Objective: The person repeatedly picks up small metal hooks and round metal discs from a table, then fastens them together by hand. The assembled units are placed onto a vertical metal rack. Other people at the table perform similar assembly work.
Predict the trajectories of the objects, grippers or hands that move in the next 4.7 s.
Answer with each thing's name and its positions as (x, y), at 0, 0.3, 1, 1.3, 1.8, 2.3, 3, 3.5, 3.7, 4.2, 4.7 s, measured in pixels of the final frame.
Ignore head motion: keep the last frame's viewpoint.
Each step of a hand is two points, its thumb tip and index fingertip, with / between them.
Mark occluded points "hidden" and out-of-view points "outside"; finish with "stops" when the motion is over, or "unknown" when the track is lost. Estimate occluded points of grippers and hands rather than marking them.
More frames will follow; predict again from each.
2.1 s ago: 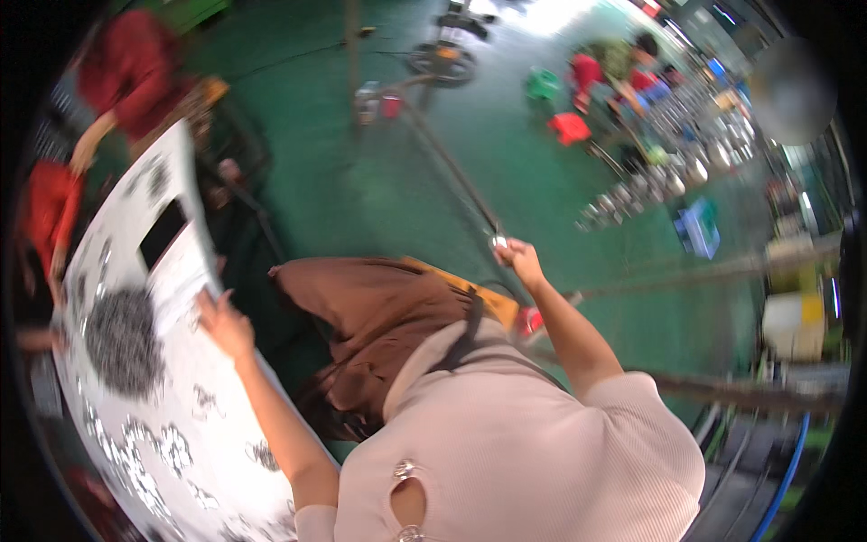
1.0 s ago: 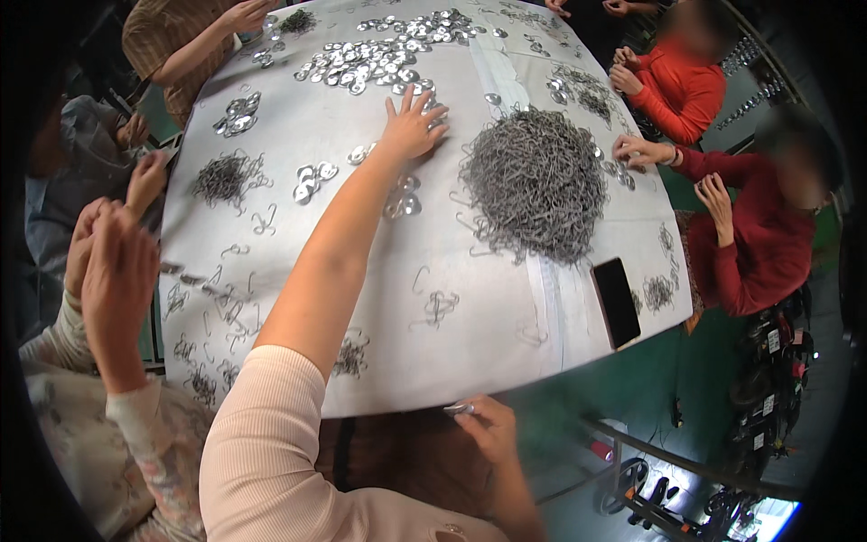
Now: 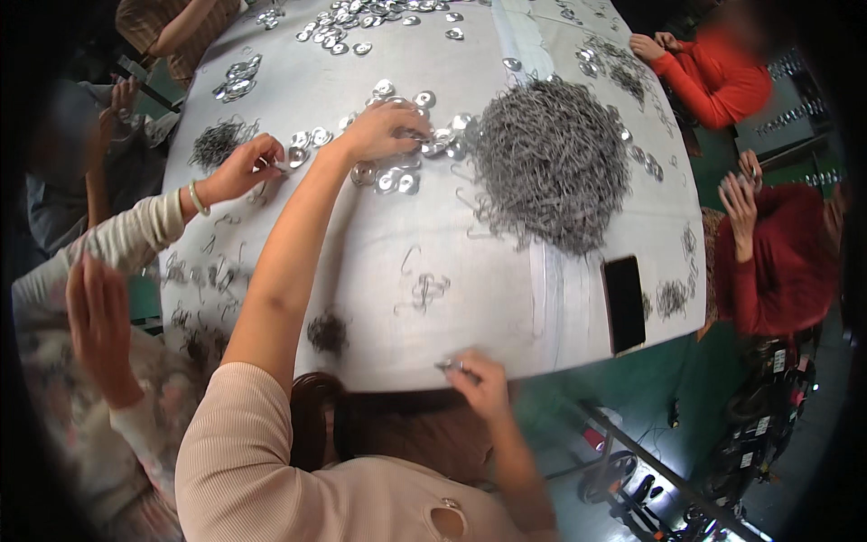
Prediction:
chain of metal discs and hooks: (448, 366) (451, 349) (453, 348) (439, 345) (400, 349) (392, 350) (342, 334) (401, 333) (423, 314) (406, 304) (402, 306)
shiny metal disc: hidden hidden hidden (419, 235) (371, 274) (390, 324) (342, 322) (402, 330) (425, 301) (405, 295) (401, 299)
left hand: (414, 144)/(424, 136) (421, 143)/(422, 138) (419, 178)/(423, 166) (407, 239)/(410, 234) (368, 282)/(380, 268) (369, 320)/(390, 320) (332, 333)/(342, 320) (390, 342)/(394, 329) (413, 314)/(413, 301) (396, 306)/(397, 293) (390, 311)/(390, 297)
right hand: (449, 375)/(451, 369) (449, 357)/(452, 359) (451, 355)/(452, 360) (441, 352)/(436, 353) (402, 355)/(399, 357) (395, 351)/(393, 352) (496, 234)/(504, 227) (461, 325)/(457, 319) (459, 299)/(457, 293) (448, 399)/(446, 395) (430, 381)/(432, 379)

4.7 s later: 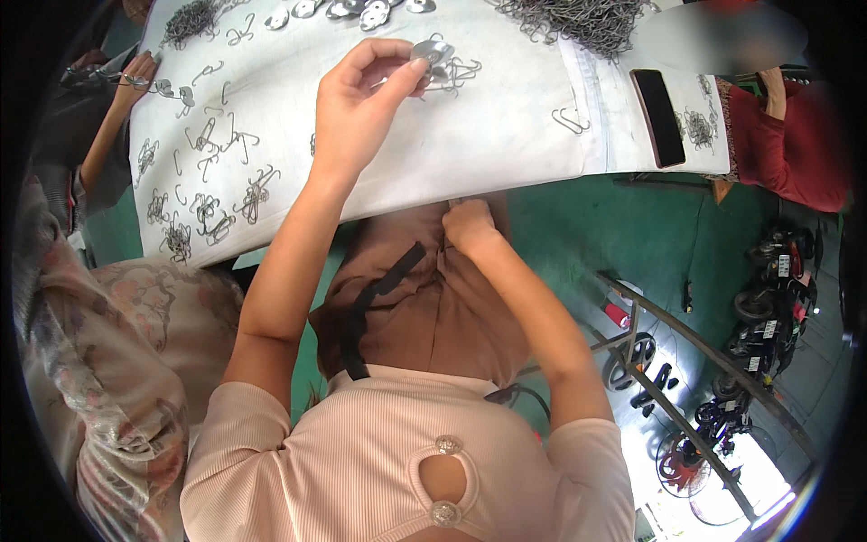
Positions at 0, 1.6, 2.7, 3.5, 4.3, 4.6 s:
chain of metal discs and hooks: (433, 61) (520, 58) (355, 13) (408, 29) (470, 34) (432, 32)
shiny metal disc: hidden outside outside (415, 12) hidden hidden
small wire hook: hidden hidden (437, 47) outside hidden hidden
left hand: (419, 65)/(417, 56) (457, 8)/outside (342, 2)/outside (400, 26)/(400, 23) (383, 7)/(374, 4) outside
right hand: (453, 224)/(455, 224) (531, 57)/(543, 55) (445, 44)/(460, 47) (443, 6)/(441, 13) (505, 4)/(511, 5) (452, 8)/(462, 5)

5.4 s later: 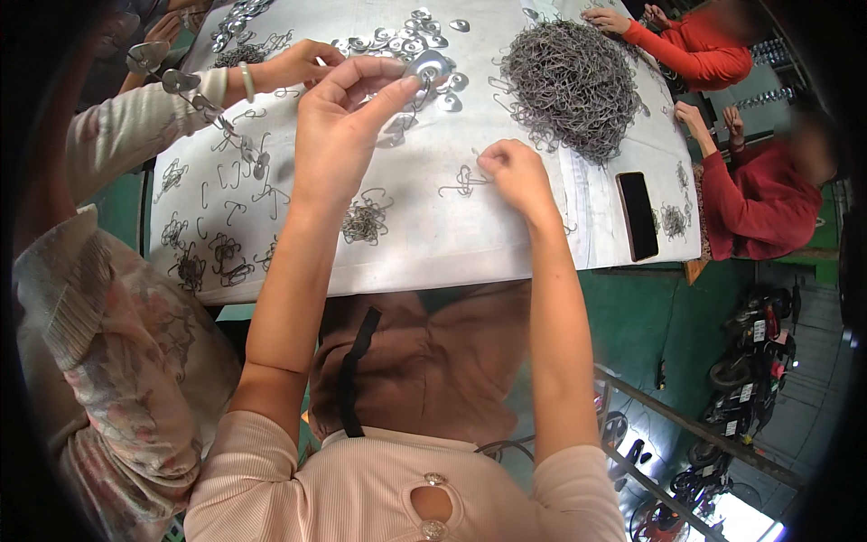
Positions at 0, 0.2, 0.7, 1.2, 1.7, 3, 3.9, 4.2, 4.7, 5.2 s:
chain of metal discs and hooks: (406, 115) (440, 132) (490, 132) (540, 127) (501, 155) (449, 145) (492, 163) (527, 165) (556, 332) (484, 326)
shiny metal disc: (428, 69) (457, 87) (512, 105) hidden hidden hidden hidden hidden hidden hidden
shiny metal disc: hidden hidden hidden (447, 103) (516, 88) (471, 82) (524, 112) hidden hidden hidden
small wire hook: (478, 156) (506, 129) (526, 93) hidden hidden hidden hidden hidden hidden hidden
small wire hook: hidden hidden hidden hidden hidden (495, 176) (540, 116) hidden hidden hidden
left hand: (413, 82)/(408, 69) (441, 100)/(436, 90) (497, 118)/(491, 110) (450, 104)/(432, 97) (519, 78)/(529, 72) (455, 87)/(464, 43) (504, 128)/(506, 78) (440, 62)/(435, 41) (408, 103)/(401, 100) (477, 304)/(484, 296)
right hand: (483, 161)/(487, 160) (506, 131)/(503, 126) (533, 97)/(527, 99) (578, 104)/(580, 102) (530, 125)/(535, 121) (495, 185)/(500, 184) (552, 118)/(545, 115) (590, 153)/(604, 144) (576, 343)/(592, 338) (491, 337)/(500, 332)

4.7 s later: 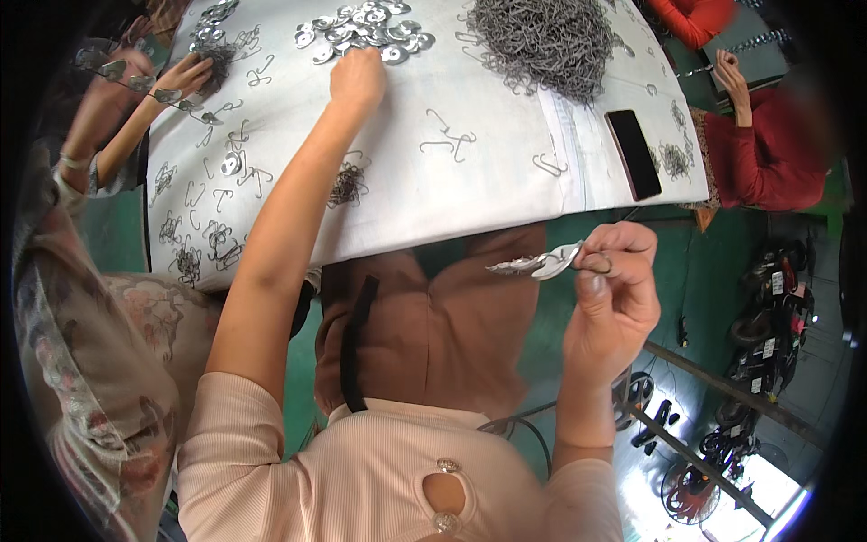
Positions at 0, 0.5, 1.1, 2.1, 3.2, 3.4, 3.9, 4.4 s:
chain of metal discs and hooks: (539, 263) (471, 272) (464, 262) (458, 258) (449, 262) (456, 257) (458, 256) (452, 263)
shiny metal disc: hidden (476, 242) (465, 261) hidden hidden hidden hidden hidden
shiny metal disc: hidden hidden hidden hidden (445, 221) (458, 247) hidden hidden
left hand: (379, 71)/(373, 69) (458, 247)/(466, 239) (449, 272)/(454, 257) (445, 269)/(444, 259) (431, 230)/(435, 219) (442, 264)/(450, 247) (444, 269)/(451, 252) (439, 276)/(441, 263)
right hand: (565, 274)/(582, 266) (480, 284)/(489, 278) (483, 156)/(485, 149) (472, 254)/(477, 252) (460, 272)/(468, 264) (457, 270)/(466, 264) (483, 252)/(491, 244) (440, 152)/(444, 148)

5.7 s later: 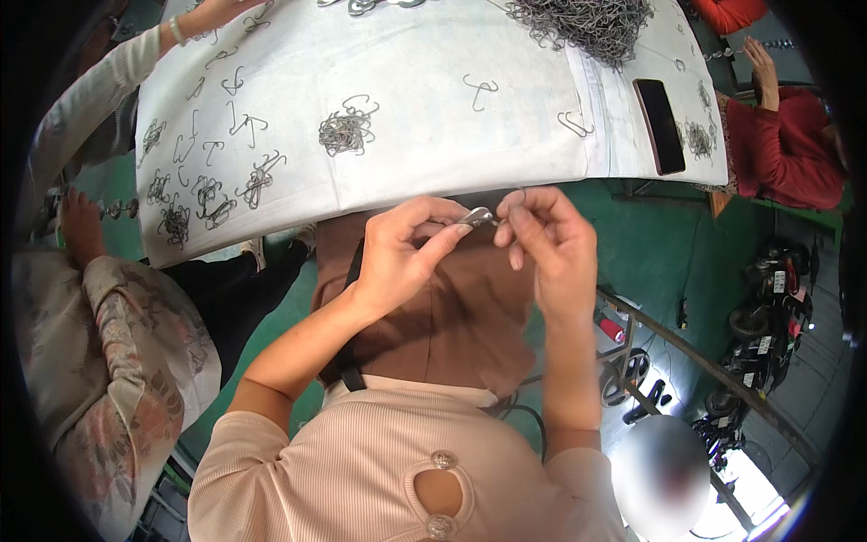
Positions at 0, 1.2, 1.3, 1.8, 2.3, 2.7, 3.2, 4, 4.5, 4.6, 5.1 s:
chain of metal discs and hooks: (475, 218) (484, 209) (478, 206) (467, 192) (471, 205) (471, 206) (484, 206) (482, 215) (476, 220) (477, 215) (468, 210)
shiny metal disc: hidden (395, 45) (440, 102) (468, 187) hidden hidden hidden hidden hidden hidden hidden
shiny metal disc: hidden hidden hidden hidden hidden hidden hidden (470, 45) (483, 202) (483, 204) hidden
small wire hook: (477, 95) (477, 95) (477, 95) (477, 95) (467, 86) (506, 184) hidden hidden hidden hidden hidden
left hand: (459, 228)/(459, 212) (391, 52)/(385, 49) (429, 104)/(428, 101) (455, 203)/(462, 190) (459, 218)/(464, 201) (453, 220)/(455, 207) (440, 148)/(446, 131) (466, 62)/(466, 45) (472, 209)/(488, 181) (470, 216)/(490, 182) (457, 222)/(474, 193)
right hand: (508, 207)/(507, 200) (493, 224)/(503, 219) (488, 219)/(497, 216) (483, 205)/(493, 198) (472, 96)/(480, 97) (507, 191)/(504, 186) (502, 218)/(513, 213) (496, 227)/(506, 222) (485, 228)/(495, 223) (483, 227)/(493, 222) (507, 118)/(510, 113)

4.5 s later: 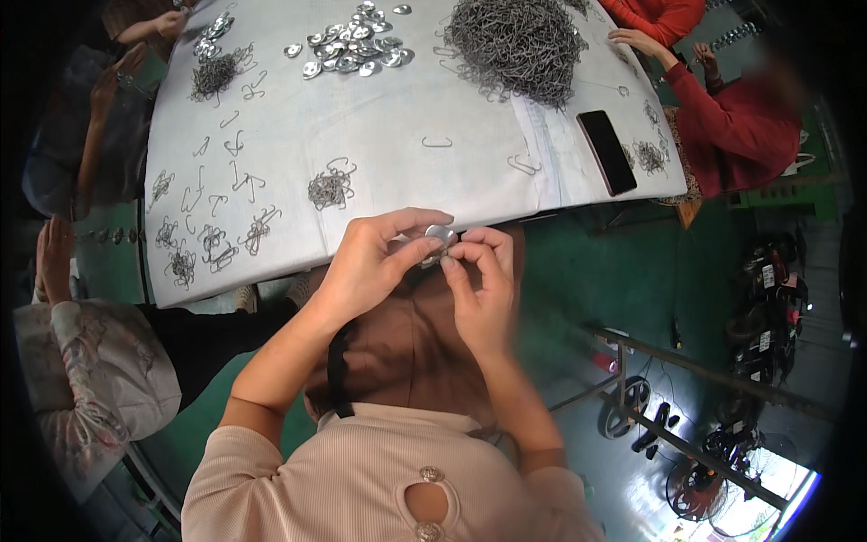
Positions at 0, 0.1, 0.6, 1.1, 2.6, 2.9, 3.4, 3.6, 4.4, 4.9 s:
chain of metal discs and hooks: (436, 253) (437, 249) (431, 247) (424, 237) (433, 242) (439, 234) (443, 244) stops
small wire hook: (436, 142) (436, 142) (436, 142) (455, 193) hidden hidden hidden hidden hidden hidden
left hand: (431, 244)/(443, 220) (430, 250)/(444, 220) (423, 258)/(434, 233) (413, 250)/(418, 211) (423, 234)/(431, 223) (423, 246)/(430, 232) (429, 251)/(438, 240) stops
right hand: (445, 259)/(453, 254) (443, 258)/(452, 254) (459, 169)/(462, 164) (452, 202)/(456, 202) (434, 252)/(445, 247) (463, 239)/(473, 229) (488, 109)/(475, 88) (479, 90)/(459, 69) (542, 62)/(563, 25) (525, 39)/(535, 2)

